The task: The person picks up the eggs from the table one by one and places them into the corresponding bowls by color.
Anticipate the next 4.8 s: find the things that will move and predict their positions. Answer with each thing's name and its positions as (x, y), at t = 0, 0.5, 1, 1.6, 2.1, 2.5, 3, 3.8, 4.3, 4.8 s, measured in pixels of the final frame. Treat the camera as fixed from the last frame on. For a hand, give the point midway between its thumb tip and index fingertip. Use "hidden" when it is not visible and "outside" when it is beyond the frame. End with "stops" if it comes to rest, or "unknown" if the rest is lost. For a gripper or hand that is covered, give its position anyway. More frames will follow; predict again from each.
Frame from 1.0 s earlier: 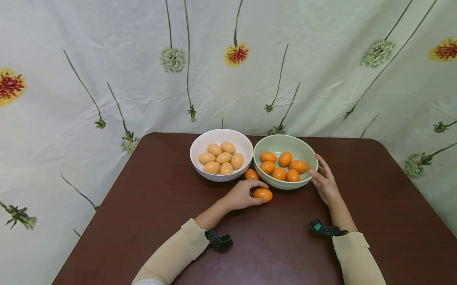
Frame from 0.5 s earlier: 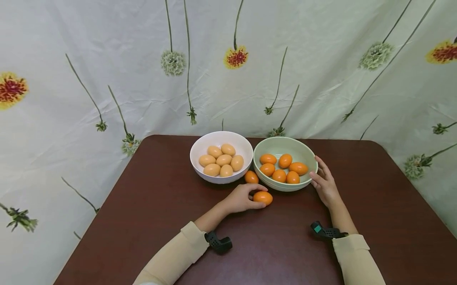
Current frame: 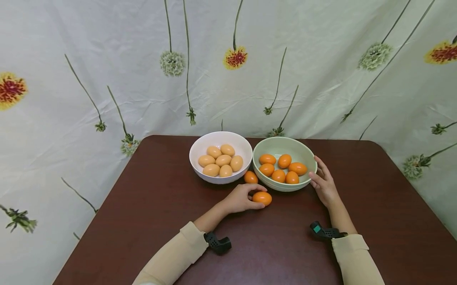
orange egg: (262, 199) (264, 196) (269, 186) (270, 165) (274, 161) (276, 160) (280, 163) stops
left hand: (256, 198) (258, 196) (264, 186) (264, 165) (269, 160) (270, 160) (273, 162) (273, 166) (275, 162) (273, 162)

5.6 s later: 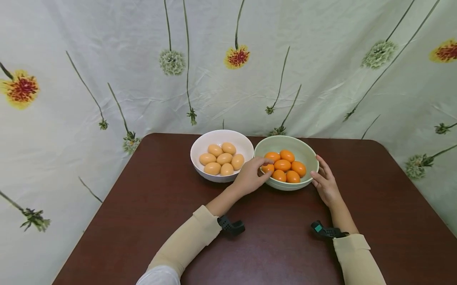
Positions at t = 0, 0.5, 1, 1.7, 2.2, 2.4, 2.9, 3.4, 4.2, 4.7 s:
orange egg: (253, 180) (253, 180) (253, 180) (255, 180) (257, 188) (258, 190) (258, 190) (257, 189) (259, 186) (265, 179)
left hand: (263, 168) (254, 174) (250, 181) (250, 182) (251, 188) (252, 190) (251, 190) (250, 190) (252, 186) (258, 179)

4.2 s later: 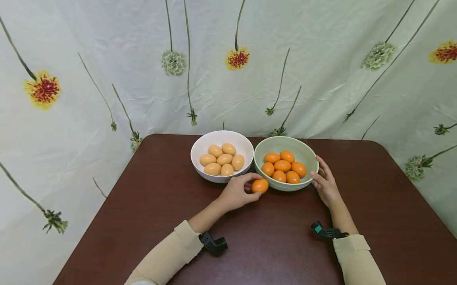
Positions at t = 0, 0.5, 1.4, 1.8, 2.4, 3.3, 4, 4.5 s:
orange egg: (260, 186) (266, 179) (277, 166) (282, 163) (284, 166) (288, 168) stops
left hand: (253, 186) (259, 179) (271, 165) (275, 162) (276, 166) stops

